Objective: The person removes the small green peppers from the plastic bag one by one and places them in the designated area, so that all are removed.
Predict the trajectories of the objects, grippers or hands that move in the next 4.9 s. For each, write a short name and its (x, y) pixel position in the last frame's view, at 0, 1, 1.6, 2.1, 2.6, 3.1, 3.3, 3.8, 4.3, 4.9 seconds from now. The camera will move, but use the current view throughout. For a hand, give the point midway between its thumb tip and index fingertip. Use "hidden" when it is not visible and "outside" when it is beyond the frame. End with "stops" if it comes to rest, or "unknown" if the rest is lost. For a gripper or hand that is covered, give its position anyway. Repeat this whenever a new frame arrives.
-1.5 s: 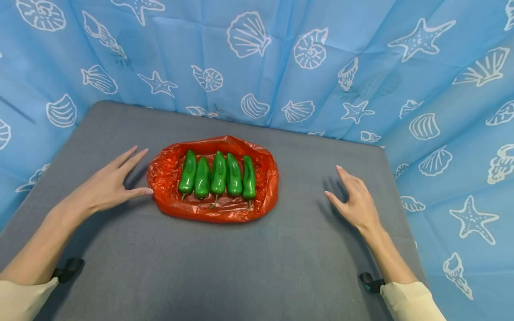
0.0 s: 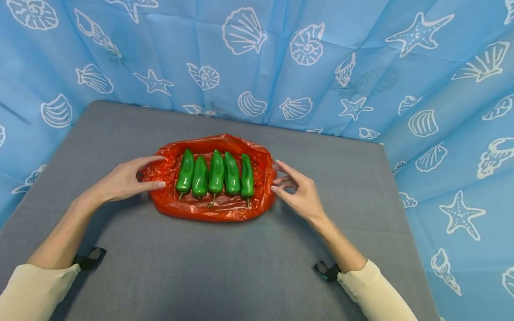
small green pepper: (247, 177) (247, 177) (248, 176) (247, 174) (247, 170) (250, 164) (255, 163) (270, 162) (288, 158) (297, 155)
right hand: (280, 175) (258, 179) (250, 182) (249, 181) (251, 178) (255, 173) (260, 172) (276, 172) (293, 167) (303, 163)

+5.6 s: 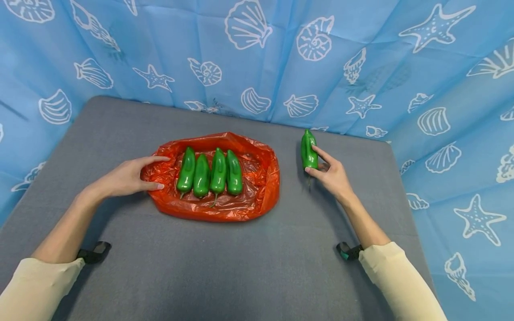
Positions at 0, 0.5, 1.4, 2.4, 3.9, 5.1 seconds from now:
right hand: (314, 157) (313, 153) (312, 148) (322, 148) (281, 161) (246, 171)

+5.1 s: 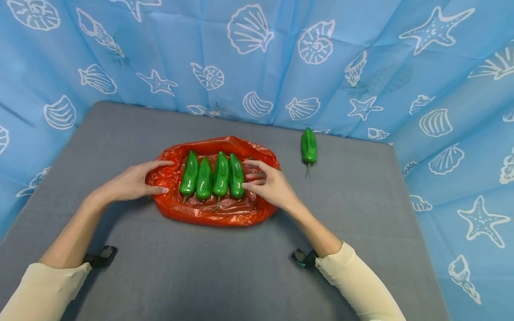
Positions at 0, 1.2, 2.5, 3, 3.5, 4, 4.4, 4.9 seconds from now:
small green pepper: (236, 177) (236, 176) (245, 173) (255, 170) (270, 164) (286, 158) (297, 153) (310, 145)
right hand: (249, 173) (238, 183) (249, 181) (260, 178) (276, 172) (291, 166) (302, 160) (314, 152)

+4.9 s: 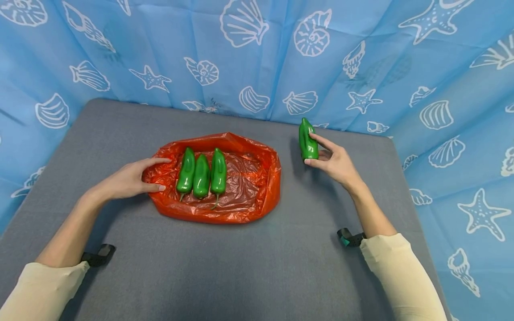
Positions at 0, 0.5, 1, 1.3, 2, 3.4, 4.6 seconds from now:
small green pepper: (308, 141) (318, 136) (323, 138) (323, 140) stops
right hand: (312, 147) (322, 142) (329, 144) (328, 145) (325, 147) (332, 149) (306, 159)

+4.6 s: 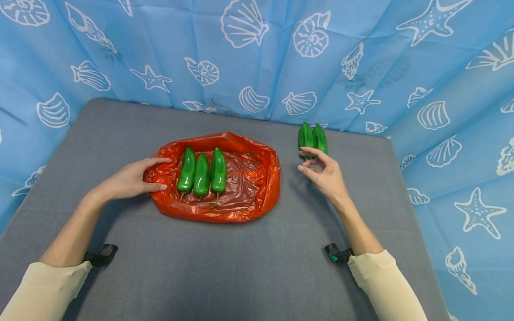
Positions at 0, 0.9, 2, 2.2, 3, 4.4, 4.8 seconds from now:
right hand: (305, 158) (275, 165) (243, 172) (238, 173) (224, 176) (223, 176) (229, 174)

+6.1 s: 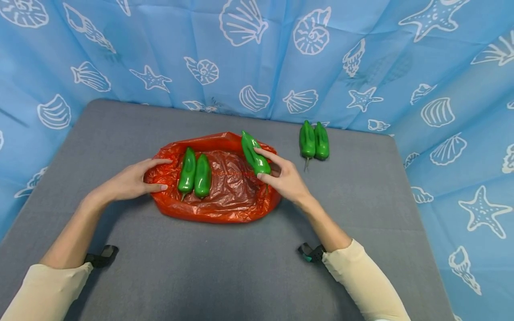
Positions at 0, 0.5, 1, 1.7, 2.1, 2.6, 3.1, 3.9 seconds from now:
small green pepper: (255, 154) (273, 147) (296, 139) (316, 133) (327, 133) (336, 133) (338, 138) (334, 141)
right hand: (261, 163) (280, 155) (304, 148) (323, 141) (334, 139) (342, 138) (345, 143) (340, 146)

